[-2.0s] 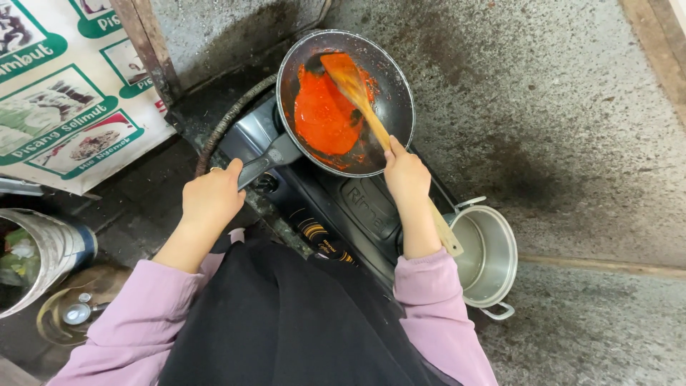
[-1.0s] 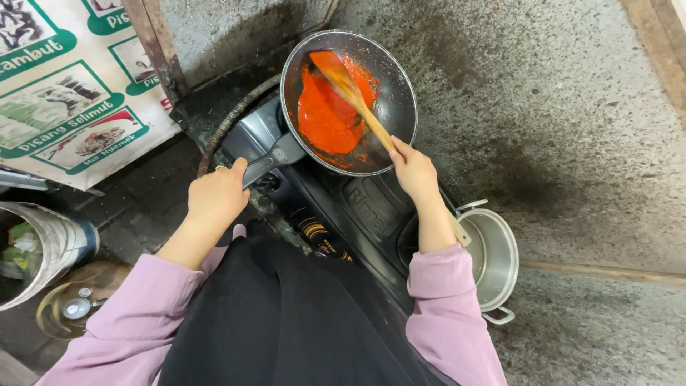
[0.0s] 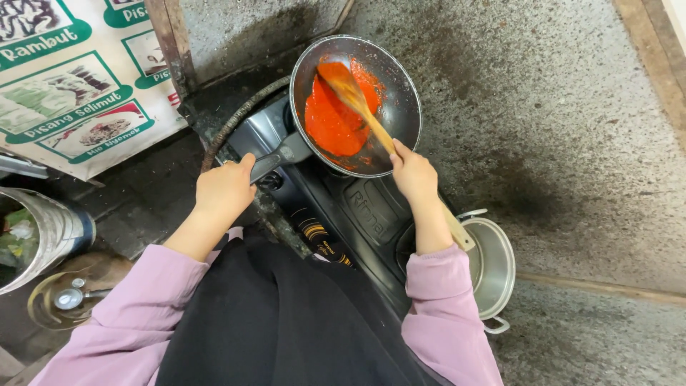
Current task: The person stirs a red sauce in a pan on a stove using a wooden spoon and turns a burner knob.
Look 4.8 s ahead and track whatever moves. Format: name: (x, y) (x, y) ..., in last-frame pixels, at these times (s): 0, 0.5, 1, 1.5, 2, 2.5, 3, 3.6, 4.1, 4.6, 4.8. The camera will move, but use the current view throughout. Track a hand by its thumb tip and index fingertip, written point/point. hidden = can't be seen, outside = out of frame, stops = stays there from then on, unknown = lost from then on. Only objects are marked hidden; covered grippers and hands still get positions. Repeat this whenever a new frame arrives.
black frying pan: (356, 106) (356, 105) (356, 105) (347, 96) (334, 94) (332, 94) (326, 85) (319, 82) stops
long wooden spatula: (392, 150) (389, 157) (391, 157) (391, 156) (382, 157) (382, 158) (374, 161) (373, 144) (375, 133) (386, 131) (383, 140)
left hand: (250, 186)/(245, 170) (252, 187)/(248, 166) (254, 188)/(249, 168) (297, 207)/(296, 204) (303, 216)/(301, 217) (301, 217)/(300, 220) (299, 212)/(298, 213) stops
right hand: (396, 155)/(397, 142) (392, 162)/(393, 148) (393, 161)/(396, 148) (391, 161)/(395, 145) (381, 156)/(383, 144) (379, 157)/(380, 144) (369, 156)/(372, 145) (366, 138)/(371, 129) (364, 122)/(369, 115) (373, 116)/(376, 114) (372, 126)/(375, 124)

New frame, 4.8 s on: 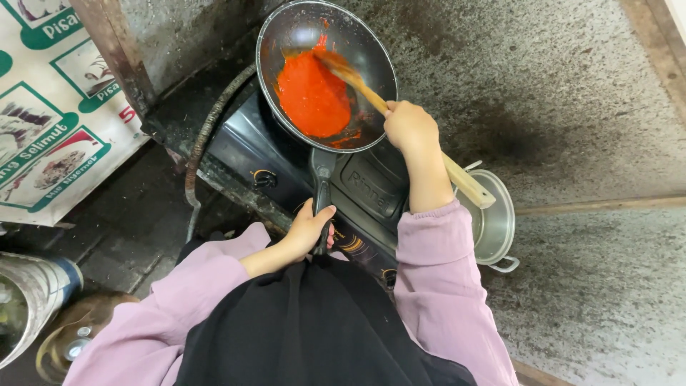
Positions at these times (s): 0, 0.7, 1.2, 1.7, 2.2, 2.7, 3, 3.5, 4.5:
black frying pan: (327, 77) (336, 79) (340, 85) (339, 88) (348, 92) stops
long wooden spatula: (402, 122) (485, 164) (477, 152) (507, 146) (512, 152) (516, 179) (458, 174) (444, 175) (431, 188)
left hand: (333, 208)/(329, 211) (289, 201)/(286, 197) (280, 204)/(281, 196) (283, 214)/(281, 204) (287, 217)/(289, 206) (286, 215)/(288, 206) (287, 214)/(288, 208) (287, 210)/(287, 204) (282, 206)/(267, 181)
right hand: (391, 112)/(390, 108) (466, 157)/(461, 149) (453, 149)/(450, 141) (476, 142)/(470, 135) (475, 150)/(469, 143) (476, 172)/(470, 164) (443, 170)/(436, 159) (432, 170)/(426, 160) (424, 177)/(415, 169)

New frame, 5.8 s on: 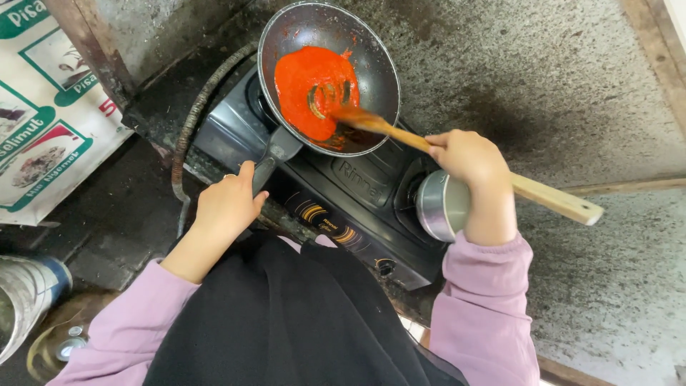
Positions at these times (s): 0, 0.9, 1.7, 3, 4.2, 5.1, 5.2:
black frying pan: (329, 79) (340, 85) (345, 90) (343, 90) (345, 94) stops
long wooden spatula: (453, 158) (429, 139) (506, 141) (479, 116) (462, 165) (457, 182) (442, 179)
left hand: (262, 195)/(247, 172) (273, 195)/(254, 172) (268, 203)/(257, 175) (271, 205)/(260, 178) (276, 210)/(264, 182) stops
right hand: (428, 149)/(421, 142) (421, 137)/(415, 128) (475, 141)/(464, 131) (458, 117)/(454, 107) (445, 161)/(436, 153) (444, 176)/(433, 167) (429, 174)/(419, 164)

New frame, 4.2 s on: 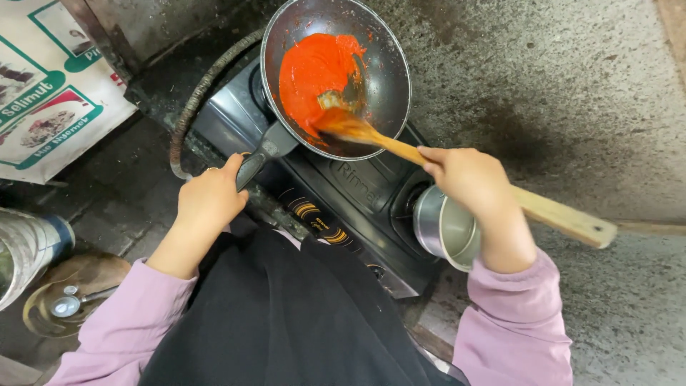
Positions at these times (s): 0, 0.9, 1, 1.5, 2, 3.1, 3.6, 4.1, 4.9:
long wooden spatula: (450, 170) (442, 188) (427, 183) (439, 175) (414, 144) (390, 142) (410, 163) (472, 177) (479, 158)
right hand: (432, 164)/(425, 154) (428, 180)/(419, 168) (413, 176)/(406, 163) (427, 167)/(421, 154) (412, 144)/(405, 132) (391, 142)/(385, 128) (400, 157)/(392, 143) (445, 166)/(435, 156) (455, 148)/(450, 136)

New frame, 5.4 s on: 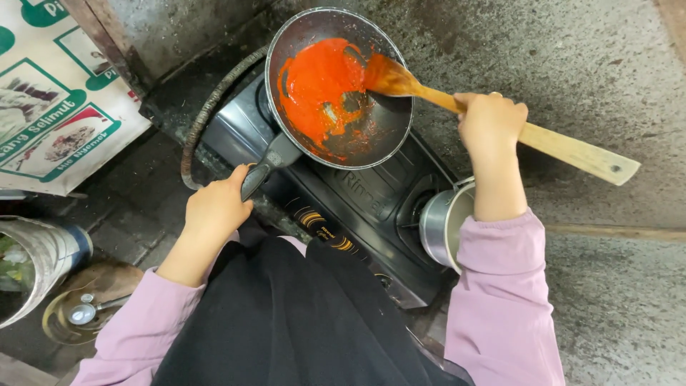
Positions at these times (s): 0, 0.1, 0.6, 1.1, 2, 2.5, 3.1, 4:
long wooden spatula: (488, 118) (456, 108) (438, 163) (416, 149) (398, 157) (436, 159) (485, 172) (402, 159)
right hand: (458, 116)/(453, 100) (439, 109)/(435, 94) (418, 150)/(412, 141) (407, 147)/(402, 136) (393, 154)/(389, 141) (429, 156)/(422, 145) (457, 161)/(452, 152) (400, 158)/(397, 145)

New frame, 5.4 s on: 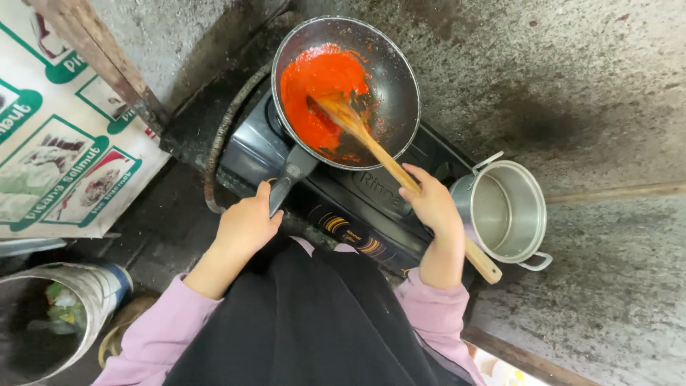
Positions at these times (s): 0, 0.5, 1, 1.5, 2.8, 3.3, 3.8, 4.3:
long wooden spatula: (400, 175) (393, 155) (383, 183) (379, 187) (421, 148) (437, 116) (408, 163) (396, 165)
left hand: (280, 213)/(265, 189) (272, 211)/(254, 191) (273, 209)/(250, 190) (271, 208)/(247, 187) stops
right hand: (401, 190)/(403, 166) (408, 211)/(403, 200) (395, 213)/(392, 205) (391, 217)/(388, 208) (404, 144)/(401, 130) (423, 116)/(419, 99) (394, 154)/(388, 143) (384, 156)/(378, 146)

